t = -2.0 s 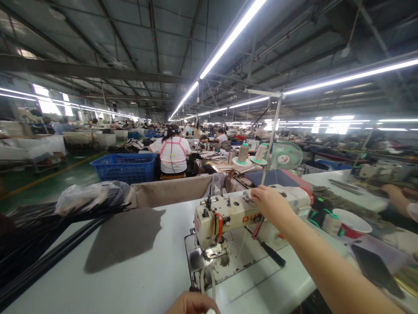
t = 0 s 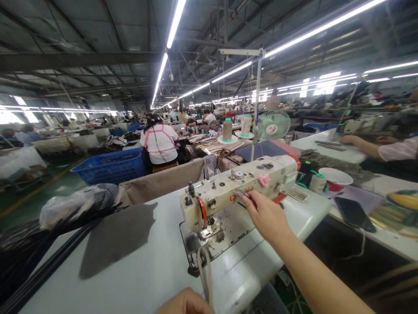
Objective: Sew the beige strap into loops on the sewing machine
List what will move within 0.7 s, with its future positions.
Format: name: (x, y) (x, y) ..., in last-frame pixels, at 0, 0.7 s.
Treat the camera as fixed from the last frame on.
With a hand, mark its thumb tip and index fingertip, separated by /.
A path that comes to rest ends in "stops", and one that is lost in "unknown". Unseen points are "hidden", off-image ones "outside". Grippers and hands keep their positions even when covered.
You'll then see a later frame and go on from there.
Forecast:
pink-handled thread snips: (244, 195) (216, 291)
right hand: (244, 198)/(246, 203) (216, 294)/(222, 307)

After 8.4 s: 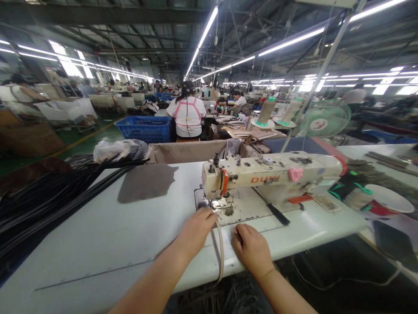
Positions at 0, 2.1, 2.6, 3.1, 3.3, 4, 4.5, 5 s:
beige strap: (220, 237) hidden hidden (204, 232) (205, 232) (208, 233) (203, 225) (189, 218)
right hand: (239, 234)/(236, 235) (334, 156)/(332, 157) (336, 166)/(339, 166) (335, 158)/(337, 162) (341, 172)/(334, 176) (333, 149)/(335, 156) (258, 209)/(256, 207) (217, 220)/(220, 221)

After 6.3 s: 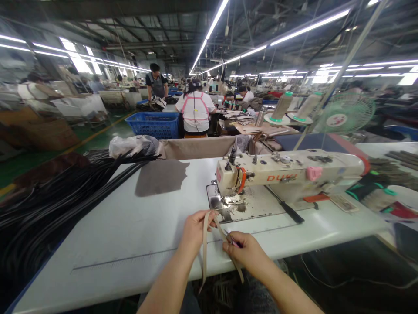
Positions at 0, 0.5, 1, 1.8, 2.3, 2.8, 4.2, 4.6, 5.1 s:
beige strap: (209, 218) (209, 221) (209, 223) (205, 223) (199, 226) (199, 226) (204, 228) stops
pink-handled thread snips: (233, 242) (226, 231) (223, 229) (232, 244) (225, 236) (222, 238) (237, 238) (226, 239) (246, 239)
left hand: (218, 211)/(218, 216) (217, 214)/(216, 219) (218, 215)/(218, 222) (214, 216)/(216, 218) (205, 216)/(207, 228) (206, 217)/(209, 228) (212, 220)/(214, 231) (208, 218)/(211, 229) (212, 220)/(213, 230)
right hand: (224, 244)/(236, 249) (226, 233)/(232, 244) (224, 232)/(229, 241) (227, 244)/(235, 252) (226, 238)/(227, 241) (224, 243)/(227, 247) (225, 236)/(227, 239) (227, 241)/(233, 253) (236, 233)/(244, 248)

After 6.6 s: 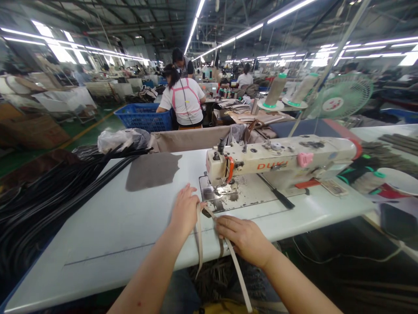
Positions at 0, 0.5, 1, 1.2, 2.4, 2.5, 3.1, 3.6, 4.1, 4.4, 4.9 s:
beige strap: (204, 209) (211, 197) (210, 194) (210, 194) (207, 192) (206, 191) (198, 205) (206, 211) (209, 214) stops
pink-handled thread snips: (221, 245) hidden hidden hidden hidden hidden hidden (223, 217) (225, 219) (227, 220) (230, 222)
left hand: (204, 201)/(201, 202) (209, 190)/(208, 183) unknown
right hand: (223, 237)/(215, 230) (225, 226)/(217, 218) (224, 218)/(218, 208) (224, 218)/(218, 207) (225, 219)/(218, 208) (225, 219)/(218, 208) (226, 219)/(218, 208) (220, 211)/(216, 198) (217, 206)/(215, 193) (224, 210)/(220, 200) (228, 221)/(223, 214)

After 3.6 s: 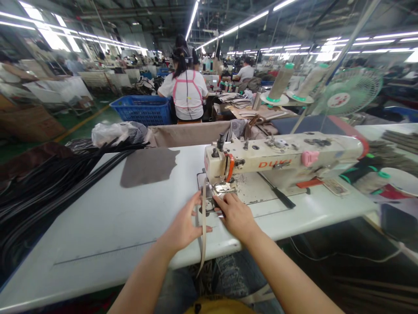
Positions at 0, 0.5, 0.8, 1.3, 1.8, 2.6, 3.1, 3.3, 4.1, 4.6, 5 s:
beige strap: (204, 209) (206, 213) (206, 213) (206, 213) (201, 220) (202, 226) stops
pink-handled thread snips: (221, 215) (223, 217) (225, 218) (228, 220) (216, 236) (240, 213) (263, 204) stops
beige strap: hidden hidden hidden hidden hidden hidden hidden hidden (243, 276) (228, 271) (226, 222)
left hand: (208, 227)/(202, 190) (200, 234)/(206, 226) (203, 229)/(207, 233) (201, 231)/(202, 239) (199, 235)/(199, 245) (161, 223)/(165, 224) (131, 222)/(115, 213) (146, 222)/(146, 215) (195, 279)/(199, 286) (213, 250)/(213, 255) (206, 197)/(206, 191)
right hand: (218, 209)/(214, 196) (215, 204)/(214, 191) (222, 208)/(218, 197) (226, 220)/(221, 213) (217, 238)/(215, 234) (237, 215)/(236, 211) (252, 286)/(239, 284) (259, 300)/(241, 292) (290, 280)/(298, 293) (240, 291)/(241, 308) (233, 238)/(227, 244)

